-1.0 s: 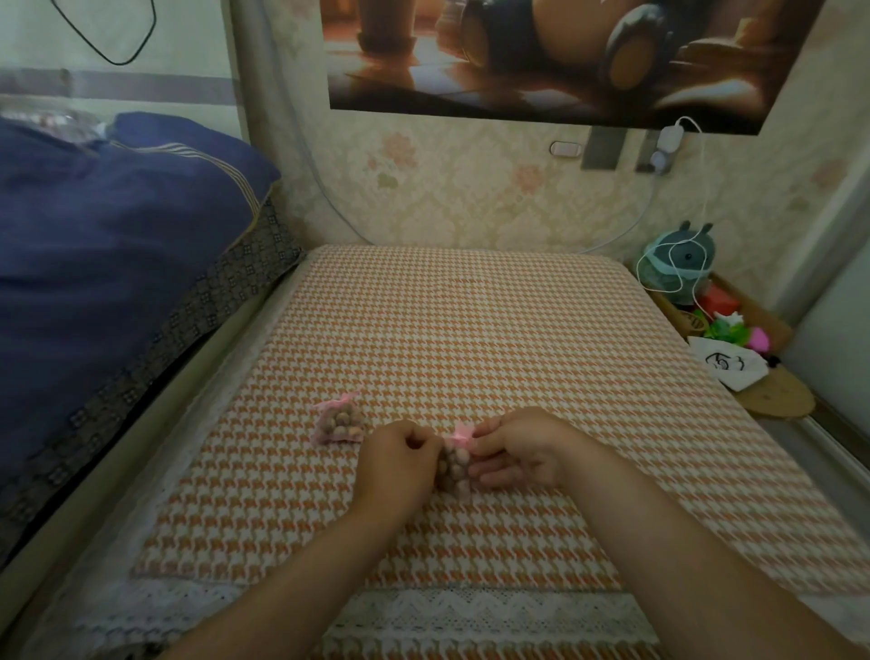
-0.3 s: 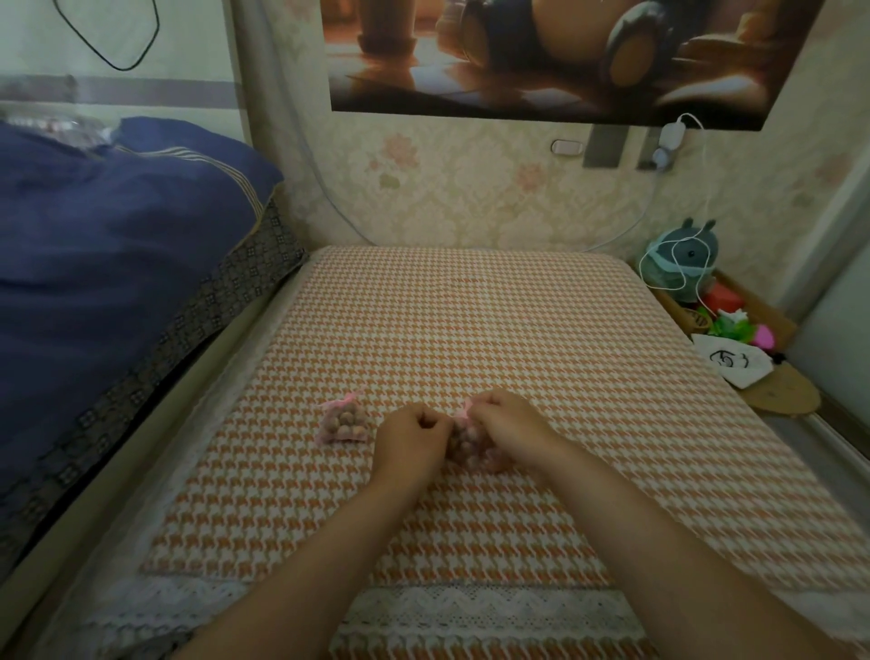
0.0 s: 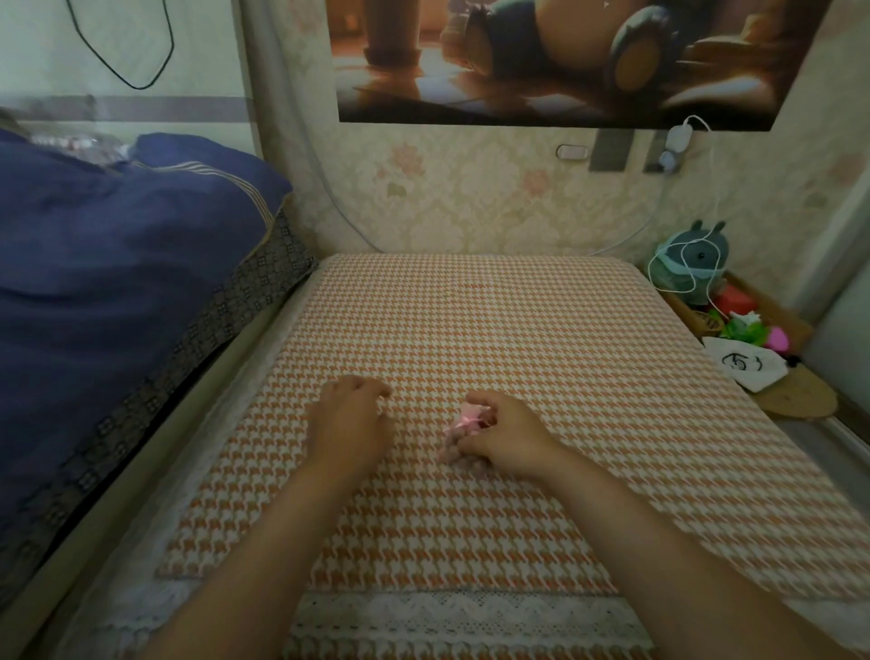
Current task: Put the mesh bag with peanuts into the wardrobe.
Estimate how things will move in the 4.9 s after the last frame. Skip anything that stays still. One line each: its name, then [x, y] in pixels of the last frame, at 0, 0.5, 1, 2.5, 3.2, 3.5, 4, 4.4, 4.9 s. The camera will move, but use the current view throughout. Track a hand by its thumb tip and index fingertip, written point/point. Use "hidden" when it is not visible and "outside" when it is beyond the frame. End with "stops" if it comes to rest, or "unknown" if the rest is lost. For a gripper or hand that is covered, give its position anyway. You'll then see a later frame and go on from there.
small pink mesh bag of peanuts: [468, 435] [513, 420] [508, 426] hidden hidden hidden hidden hidden hidden
small pink mesh bag of peanuts: [392, 420] [458, 409] [467, 419] hidden hidden hidden hidden hidden hidden
left hand: [386, 407]/[386, 384] [462, 414]/[466, 391] [479, 434]/[486, 385] unknown
right hand: [463, 447]/[468, 397] [519, 400]/[513, 394] [494, 438]/[490, 380] unknown

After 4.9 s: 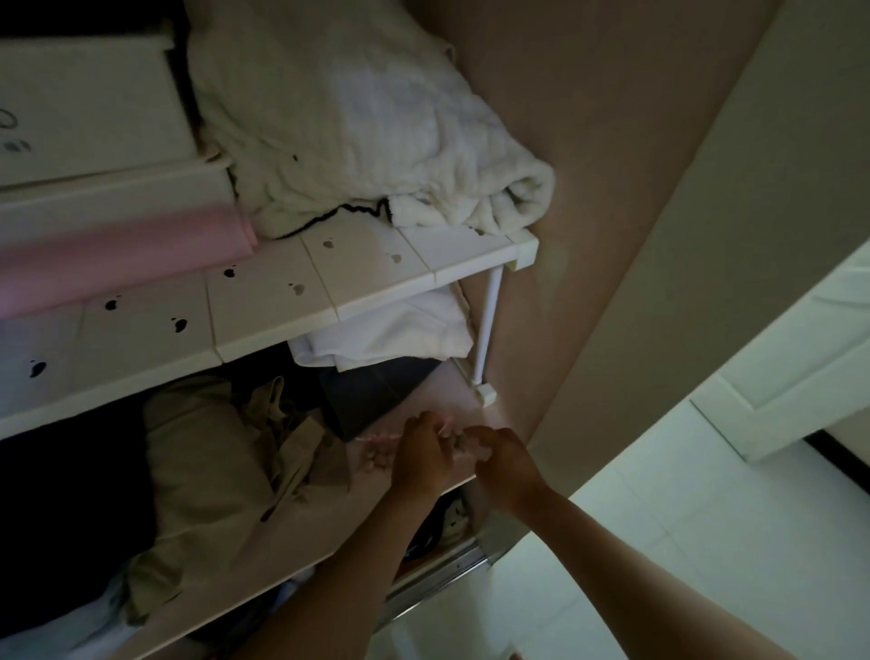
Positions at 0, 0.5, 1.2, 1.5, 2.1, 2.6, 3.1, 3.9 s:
small pink mesh bag of peanuts: [459, 442] [498, 421] [496, 417] [496, 409] [498, 422] [498, 422] [498, 422] hidden
small pink mesh bag of peanuts: [377, 453] [377, 453] [377, 453] [377, 453] [371, 452] [431, 431] [702, 246] hidden
left hand: [453, 439]/[447, 424] [493, 434]/[508, 432] [485, 437]/[494, 432] [459, 427]/[469, 415] [366, 457]/[372, 462] [439, 432]/[429, 425] [694, 248]/[760, 168] unknown
right hand: [488, 463]/[463, 438] [488, 464]/[486, 427] [490, 453]/[485, 439] [486, 437]/[478, 418] [373, 466]/[378, 448] [448, 445]/[445, 424] [668, 327]/[716, 178] outside

